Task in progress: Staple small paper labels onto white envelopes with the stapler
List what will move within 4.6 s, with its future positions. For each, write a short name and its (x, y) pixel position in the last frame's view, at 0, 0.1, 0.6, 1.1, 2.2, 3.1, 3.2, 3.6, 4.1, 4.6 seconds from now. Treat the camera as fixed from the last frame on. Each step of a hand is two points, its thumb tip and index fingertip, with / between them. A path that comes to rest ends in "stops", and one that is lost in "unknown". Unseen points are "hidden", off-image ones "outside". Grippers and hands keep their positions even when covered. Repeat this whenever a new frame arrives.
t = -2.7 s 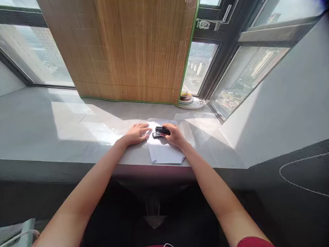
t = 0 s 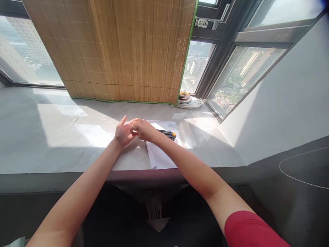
black stapler with orange button: (167, 135) (167, 135) (167, 135) (167, 135) (166, 133) (172, 128) (173, 126) (168, 134) (188, 115) (183, 121)
left hand: (127, 114)/(139, 119) (127, 113)/(136, 117) (132, 119)/(132, 125) (139, 122)/(142, 123) (152, 122)/(154, 121) (156, 130)/(157, 130) (156, 130)/(158, 130) (161, 135)/(162, 131) (156, 122)/(158, 120) (151, 119)/(151, 121)
right hand: (136, 132)/(134, 135) (141, 126)/(140, 129) (187, 119)/(189, 121) (192, 117)/(195, 122) (168, 134)/(166, 130) (173, 129)/(171, 126) (175, 128)/(173, 124) (169, 134)/(166, 131) (191, 118)/(189, 113) (187, 123)/(184, 119)

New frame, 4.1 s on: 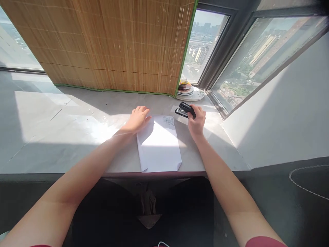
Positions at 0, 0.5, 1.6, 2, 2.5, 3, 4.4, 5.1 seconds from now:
black stapler with orange button: (186, 110) (181, 118) (177, 121) (175, 122) (170, 122) (169, 123) (182, 115) (150, 132)
left hand: (150, 118)/(152, 115) (144, 114)/(144, 116) (164, 135)/(170, 128) (164, 134)/(171, 130) (166, 137)/(171, 131) (166, 137)/(172, 131) (162, 127)/(166, 123) unknown
right hand: (189, 114)/(188, 107) (185, 119)/(182, 114) (178, 122)/(174, 118) (176, 123)/(172, 119) (173, 122)/(166, 116) (173, 123)/(164, 117) (180, 117)/(181, 113) (176, 124)/(178, 132)

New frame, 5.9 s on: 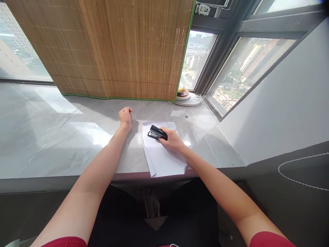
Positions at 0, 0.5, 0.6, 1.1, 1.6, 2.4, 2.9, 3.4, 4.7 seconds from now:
black stapler with orange button: (157, 134) (183, 132) (183, 132) (183, 132) (183, 132) (123, 136) (120, 137) (95, 124) (126, 146)
white paper envelopes: (163, 152) (190, 148) (190, 148) (181, 148) (130, 150) (126, 155) stops
left hand: (131, 109)/(130, 112) (131, 111)/(131, 112) (131, 110)/(131, 112) (127, 107)/(126, 112) (106, 120)/(105, 122) (122, 122)/(124, 125) (116, 118)/(119, 121) (96, 116)/(104, 112) (62, 143)/(98, 151)
right hand: (161, 138)/(157, 134) (204, 125)/(208, 133) (203, 126)/(207, 132) (174, 123)/(174, 118) (129, 124)/(128, 117) (134, 137)/(132, 132) (133, 133)/(129, 130) (125, 124)/(116, 123) (131, 146)/(131, 138)

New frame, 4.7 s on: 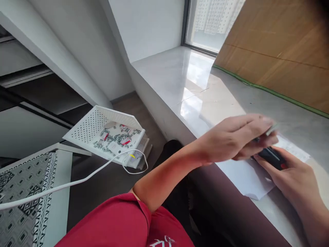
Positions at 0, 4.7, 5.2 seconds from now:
left hand: (287, 115)/(281, 144) (127, 128)/(126, 131) (126, 126)/(126, 129)

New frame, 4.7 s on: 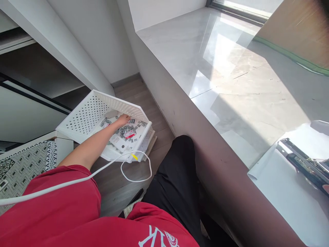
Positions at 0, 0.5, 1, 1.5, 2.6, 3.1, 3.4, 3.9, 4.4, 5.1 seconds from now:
silver strip of staples: (131, 120) (128, 119) (149, 142) outside hidden hidden hidden hidden hidden hidden

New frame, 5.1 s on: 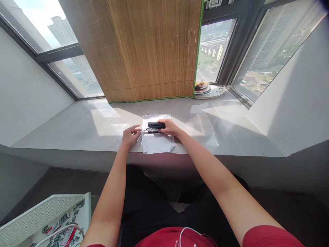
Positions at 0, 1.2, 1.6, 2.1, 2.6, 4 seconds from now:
black stapler with orange button: (155, 127) (173, 127) (174, 128) (173, 126) (172, 124) (177, 128)
left hand: (142, 135)/(141, 128) (143, 129)/(147, 128) (160, 129)/(164, 127) (155, 123)/(158, 123) (147, 122)/(151, 120) (141, 117)/(158, 119)
right hand: (159, 131)/(156, 128) (174, 131)/(172, 124) (184, 121)/(181, 122) (181, 122)/(178, 121) (171, 127)/(170, 122) (151, 126)/(145, 129)

